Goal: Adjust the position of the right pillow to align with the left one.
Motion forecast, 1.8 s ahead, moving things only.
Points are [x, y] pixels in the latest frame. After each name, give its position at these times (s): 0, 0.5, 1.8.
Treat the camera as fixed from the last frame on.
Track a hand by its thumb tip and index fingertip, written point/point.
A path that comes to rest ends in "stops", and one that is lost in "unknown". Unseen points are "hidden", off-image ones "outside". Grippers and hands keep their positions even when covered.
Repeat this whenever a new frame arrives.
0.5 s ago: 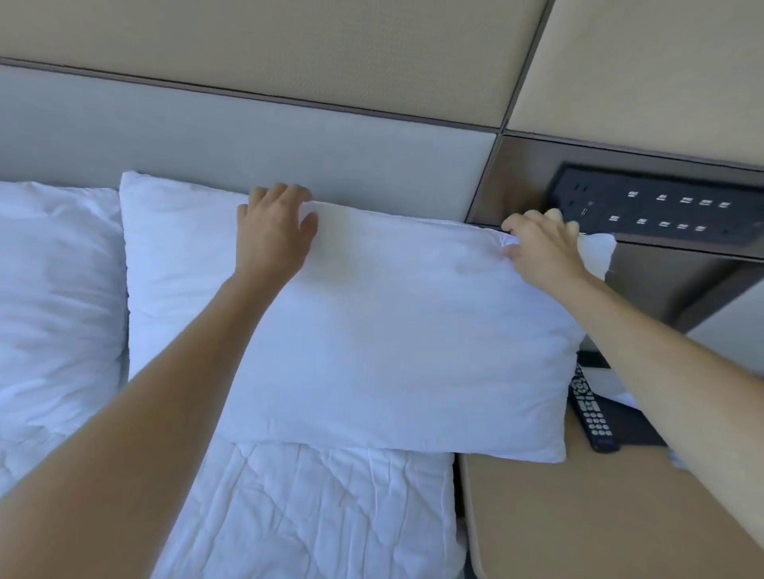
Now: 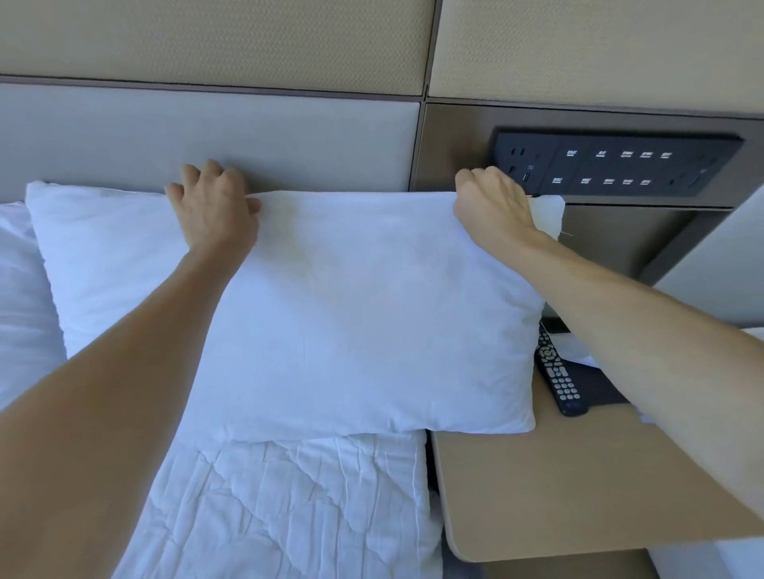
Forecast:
white pillow: [298, 310] [301, 313] [311, 297]
left hand: [238, 197]/[231, 200] [284, 192]/[290, 198] [302, 448]/[296, 438]
right hand: [487, 199]/[477, 203] [558, 225]/[566, 235] [529, 430]/[529, 436]

